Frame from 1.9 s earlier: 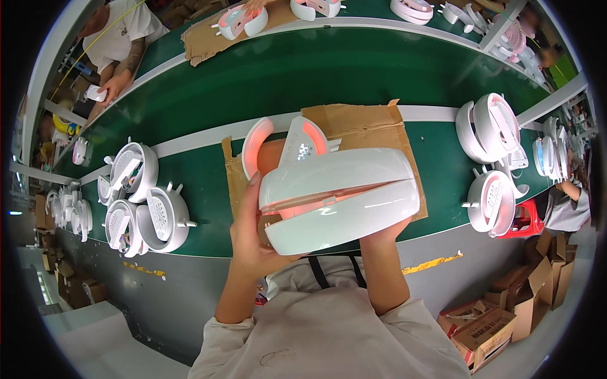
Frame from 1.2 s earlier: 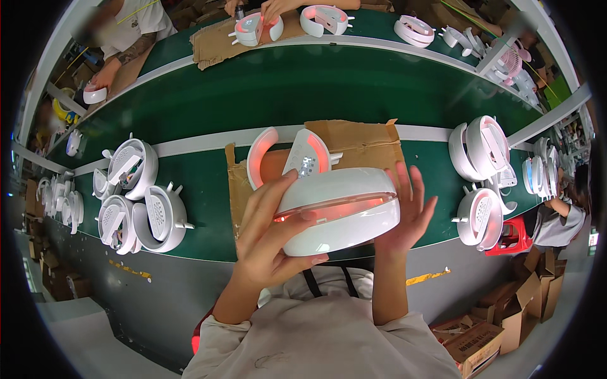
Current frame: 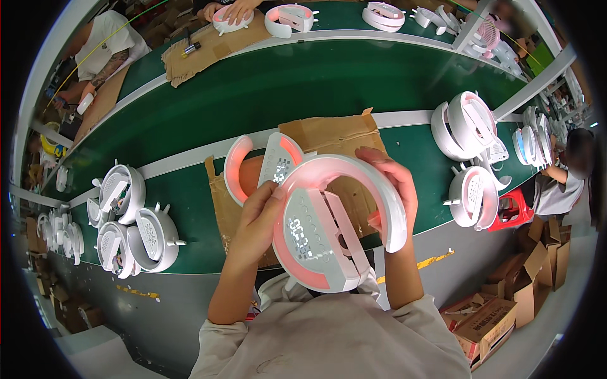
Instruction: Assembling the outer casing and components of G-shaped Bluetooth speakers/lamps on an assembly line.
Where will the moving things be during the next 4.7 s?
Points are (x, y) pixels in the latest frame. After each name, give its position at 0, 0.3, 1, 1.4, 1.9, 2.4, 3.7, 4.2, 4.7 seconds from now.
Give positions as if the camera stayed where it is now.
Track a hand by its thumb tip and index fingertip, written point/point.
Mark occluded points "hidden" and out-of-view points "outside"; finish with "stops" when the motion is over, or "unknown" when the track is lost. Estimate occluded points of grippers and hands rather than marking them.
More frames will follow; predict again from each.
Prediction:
white G-shaped front casing with clock display: (318, 232) (348, 243) (342, 235) (350, 222) (344, 243) (329, 243) (298, 176) (278, 162) (278, 162)
G-shaped speaker lamp body with pink light ring: (351, 208) (371, 222) (365, 218) (371, 208) (378, 236) (375, 226) (356, 187) (355, 189) (359, 195)
left hand: (279, 189)/(289, 198) (314, 211)/(321, 211) (294, 199)/(293, 212) (325, 199)/(311, 156) (373, 212)/(373, 185) (355, 198)/(362, 182) (287, 176)/(278, 162) (369, 243)/(363, 221) (349, 237)/(350, 220)
right hand: (363, 238)/(374, 159) (363, 195)/(373, 164) (359, 182)/(359, 164) (353, 173)/(347, 159) (342, 189)/(338, 174) (340, 179)/(336, 170) (363, 143)/(357, 133) (367, 147)/(356, 144) (348, 172)/(344, 144)

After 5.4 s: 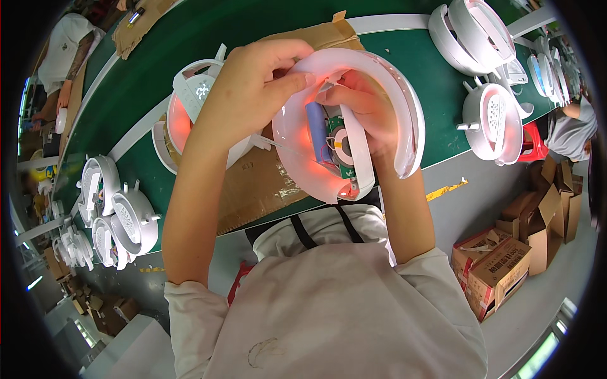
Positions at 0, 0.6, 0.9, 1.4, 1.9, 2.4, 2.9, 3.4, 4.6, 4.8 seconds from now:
white G-shaped front casing with clock display: (194, 99) (194, 99) (194, 99) (194, 99) (194, 99) (194, 99) (194, 99) (245, 91) (166, 57) (178, 58)
G-shaped speaker lamp body with pink light ring: (343, 128) (350, 120) (352, 123) (364, 120) (351, 86) (347, 74) (338, 52) (341, 37) (361, 74) (369, 88)
left hand: (309, 77)/(311, 71) (319, 77)/(321, 67) (327, 78)/(324, 73) (336, 79)/(357, 50) (312, 48)/(319, 25) (316, 37)/(311, 28) (303, 23)/(302, 24) (291, 128)/(249, 59) (190, 62)/(189, 46) (173, 80)/(181, 56)
right hand: (324, 95)/(313, 83) (331, 89)/(319, 84) (332, 93)/(318, 86) (352, 68)/(327, 65) (377, 109)/(404, 52) (360, 47)/(375, 51) (367, 112)/(354, 48) (360, 59)/(374, 50) (347, 108)/(373, 50) (419, 111)/(371, 53)

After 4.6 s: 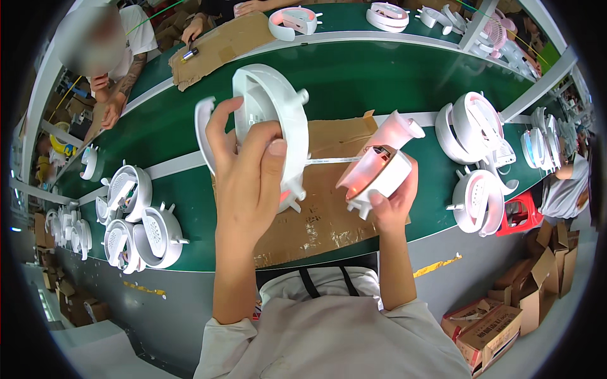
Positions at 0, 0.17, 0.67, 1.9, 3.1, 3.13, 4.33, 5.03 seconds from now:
white G-shaped front casing with clock display: (266, 133) (280, 141) (351, 222) (350, 208) (353, 210) (352, 210) (347, 200) (341, 220)
G-shaped speaker lamp body with pink light ring: (379, 169) (383, 179) (401, 194) (372, 199) (379, 200) (378, 200) (377, 190) (344, 176)
left hand: (283, 144)/(280, 130) (273, 153)/(282, 140) (319, 242)/(322, 178) (346, 246)/(335, 238) (330, 243)/(338, 197) (329, 243)/(339, 197) (354, 255)/(348, 241) (327, 259)/(267, 175)
right hand: (367, 192)/(390, 151) (415, 197)/(388, 152) (450, 183)/(399, 158) (382, 196)/(351, 165) (368, 238)/(359, 169) (368, 239)/(358, 169) (384, 211)/(360, 164) (394, 260)/(385, 177)

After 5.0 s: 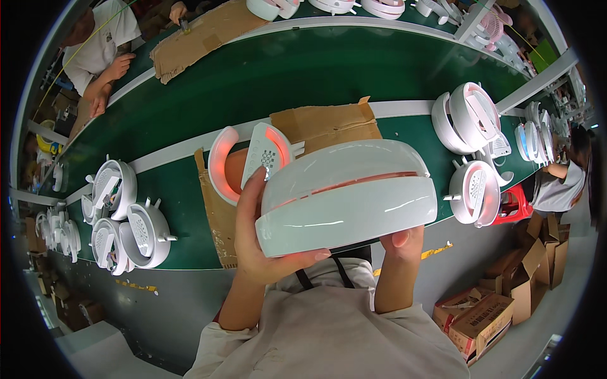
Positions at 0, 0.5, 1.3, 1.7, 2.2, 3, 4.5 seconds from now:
white G-shaped front casing with clock display: (346, 216) (339, 240) (345, 289) (337, 308) (350, 220) (361, 267) (356, 305)
G-shaped speaker lamp body with pink light ring: (341, 166) (337, 190) (371, 293) (360, 306) (379, 190) (383, 243) (386, 298)
left hand: (325, 255)/(258, 166) (305, 219)/(266, 175) (361, 222)/(398, 215) (350, 237)/(378, 236) (361, 252)/(346, 177) (353, 277)/(351, 225) (382, 255)/(390, 238)
right hand: (397, 255)/(382, 167) (446, 190)/(386, 152) (390, 236)/(343, 258) (351, 259)/(331, 255) (440, 160)/(393, 171) (386, 247)/(373, 219) (359, 260)/(357, 234)

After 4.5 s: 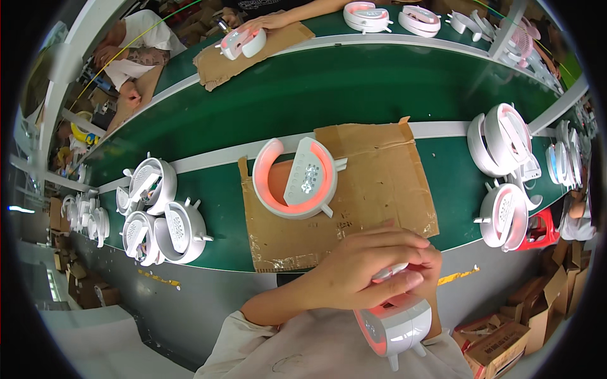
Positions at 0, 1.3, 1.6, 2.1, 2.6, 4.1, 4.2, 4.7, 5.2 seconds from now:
white G-shaped front casing with clock display: (381, 317) (357, 325) (345, 323) (324, 328) (334, 329) (378, 282) (384, 270) (385, 276) (375, 320)
G-shaped speaker lamp body with pink light ring: (410, 313) (377, 323) (367, 320) (346, 327) (349, 327) (394, 276) (399, 261) (405, 266) (396, 317)
left hand: (411, 271)/(420, 255) (371, 261)/(376, 277) (337, 263)/(367, 280) (327, 288)/(370, 258) (287, 285)/(334, 260) (345, 308)/(375, 247) (375, 329)/(380, 250) (391, 300)/(389, 240) (389, 248)/(413, 240)
right hand: (388, 275)/(389, 249) (419, 246)/(367, 253) (366, 289)/(348, 248) (347, 311)/(341, 276) (352, 311)/(338, 298) (422, 237)/(409, 248) (434, 217)/(412, 234) (446, 193)/(414, 229) (384, 256)/(369, 272)

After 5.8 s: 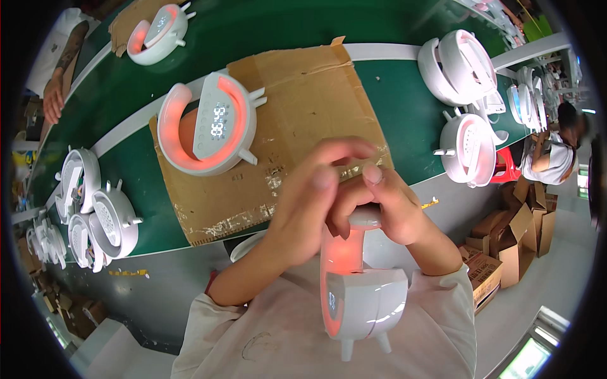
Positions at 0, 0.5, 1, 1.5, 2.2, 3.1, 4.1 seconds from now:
white G-shaped front casing with clock display: (353, 289) (365, 258) (384, 256) (332, 240) (318, 143) (317, 148) (309, 161)
G-shaped speaker lamp body with pink light ring: (379, 284) (377, 243) (383, 246) (360, 242) (320, 161) (302, 192) (315, 181)
left hand: (327, 179)/(361, 162) (341, 196)/(325, 182) (336, 215)/(316, 216) (318, 185)/(308, 148) (276, 168)/(272, 140) (264, 204)/(256, 145) (253, 205)/(248, 165)
right hand: (371, 168)/(340, 222) (393, 181)/(360, 158) (343, 165)/(350, 183) (384, 171)/(332, 162) (387, 153)/(363, 124) (349, 250)/(380, 148) (386, 175)/(359, 128)

